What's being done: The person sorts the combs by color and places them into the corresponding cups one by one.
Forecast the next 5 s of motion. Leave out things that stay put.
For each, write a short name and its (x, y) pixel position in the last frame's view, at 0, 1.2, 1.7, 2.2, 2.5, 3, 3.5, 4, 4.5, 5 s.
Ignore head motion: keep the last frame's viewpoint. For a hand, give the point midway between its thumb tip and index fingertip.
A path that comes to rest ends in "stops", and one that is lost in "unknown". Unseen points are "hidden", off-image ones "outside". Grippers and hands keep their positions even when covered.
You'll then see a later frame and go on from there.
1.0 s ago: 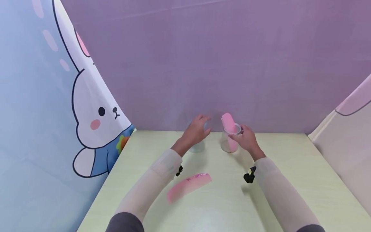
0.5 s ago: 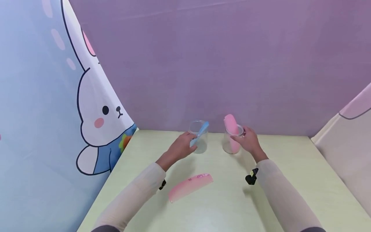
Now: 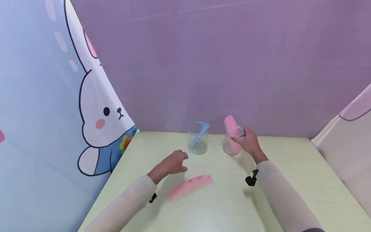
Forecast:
pink comb with flower print: (191, 188) (191, 187) (191, 187) (193, 186) (193, 185) (194, 181) (196, 174) (200, 164) (203, 154) (210, 138)
left hand: (186, 164) (176, 194) (175, 195) (176, 193) (178, 190) (177, 185) (181, 178) (184, 168) (187, 157) (194, 142)

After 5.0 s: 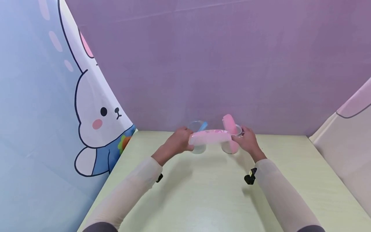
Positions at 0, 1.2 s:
pink comb with flower print: (208, 137) (219, 126)
left hand: (192, 141) (208, 126)

